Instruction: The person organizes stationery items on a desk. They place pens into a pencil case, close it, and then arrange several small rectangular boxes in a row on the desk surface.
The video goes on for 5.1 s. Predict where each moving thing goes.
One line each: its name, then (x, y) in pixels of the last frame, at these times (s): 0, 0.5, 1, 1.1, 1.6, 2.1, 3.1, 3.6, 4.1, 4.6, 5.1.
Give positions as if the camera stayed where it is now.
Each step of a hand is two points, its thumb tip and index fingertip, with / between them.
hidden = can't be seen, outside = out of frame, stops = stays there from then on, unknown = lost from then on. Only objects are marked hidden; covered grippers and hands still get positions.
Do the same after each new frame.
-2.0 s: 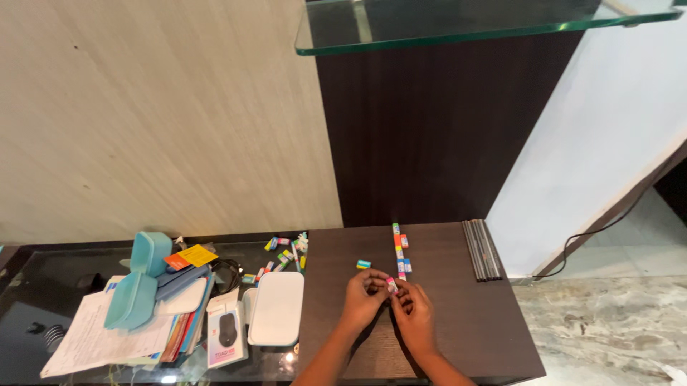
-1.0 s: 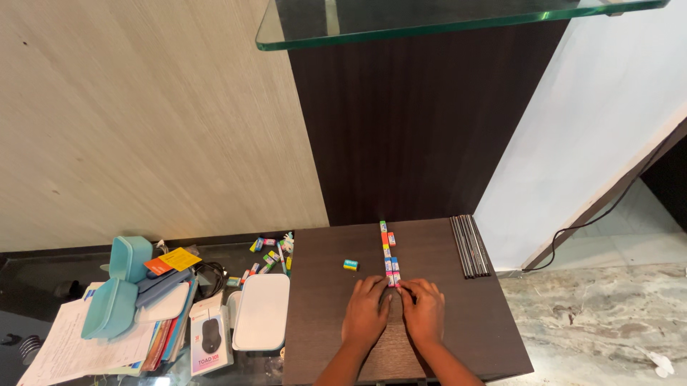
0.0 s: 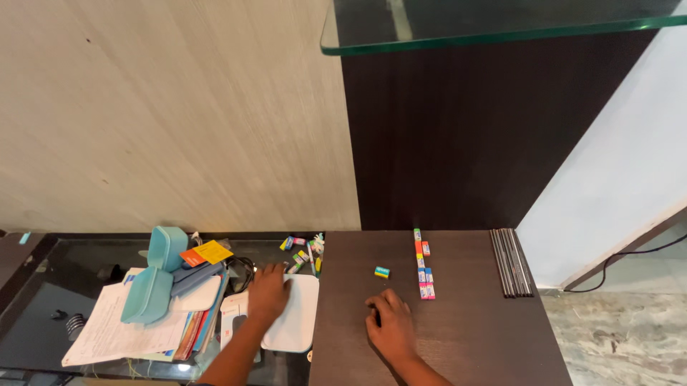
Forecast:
blue-sleeved eraser: (290, 242) (290, 242) (290, 242) (289, 238) (318, 249) (352, 263) (443, 272) (443, 275) (434, 272) stops
left hand: (289, 282)/(285, 266) (272, 267)/(272, 258) (294, 244)/(281, 235) (299, 242)/(286, 234) (290, 247)/(291, 241) (348, 264)/(344, 262) (394, 302)/(389, 285) (394, 300)/(387, 285) (395, 299)/(389, 284) (395, 298)/(388, 283) (305, 247)/(301, 241)
right hand: (371, 314)/(368, 303) (366, 312)/(364, 300) (366, 310)/(365, 299) (366, 309)/(364, 298) (366, 310)/(364, 298) (361, 298)/(365, 283) (444, 274)/(449, 273) (451, 281)/(441, 267) (440, 272)/(440, 269) (437, 268)/(437, 264) (447, 276)/(447, 262)

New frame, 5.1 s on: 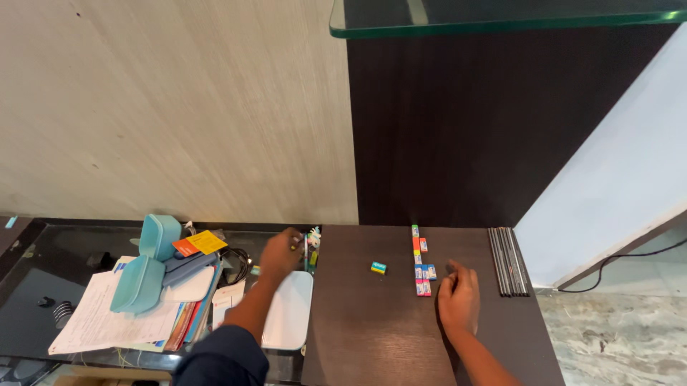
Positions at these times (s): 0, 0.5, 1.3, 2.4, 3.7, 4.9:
green-sleeved eraser: hidden hidden hidden (404, 248) (425, 235) (422, 234)
green-sleeved eraser: hidden hidden hidden (389, 254) (355, 272) (350, 266)
left hand: (303, 244)/(298, 237) (290, 261)/(292, 247) (296, 252)/(301, 243) (394, 254)/(393, 235) (364, 271)/(354, 263) (355, 273)/(345, 254)
right hand: (449, 277)/(449, 263) (446, 276)/(448, 261) (446, 278)/(445, 265) (405, 249)/(401, 239) (429, 238)/(434, 230) (364, 263)/(367, 255)

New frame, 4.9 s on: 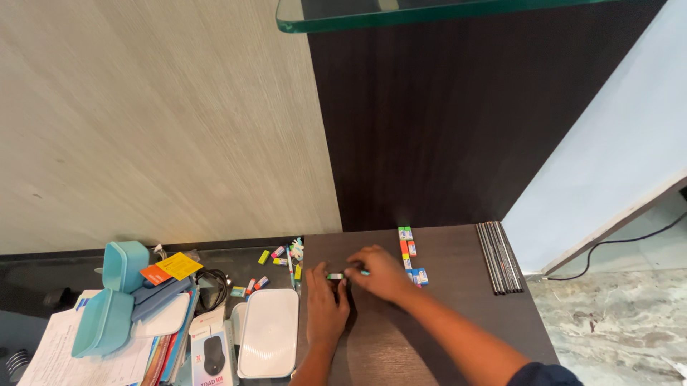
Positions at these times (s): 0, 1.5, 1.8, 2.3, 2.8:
green-sleeved eraser: (335, 277) (416, 236) stops
right hand: (350, 272)/(352, 262) (418, 233)/(425, 241) (416, 234)/(422, 241) (419, 233)/(422, 250) (439, 218)/(436, 219)

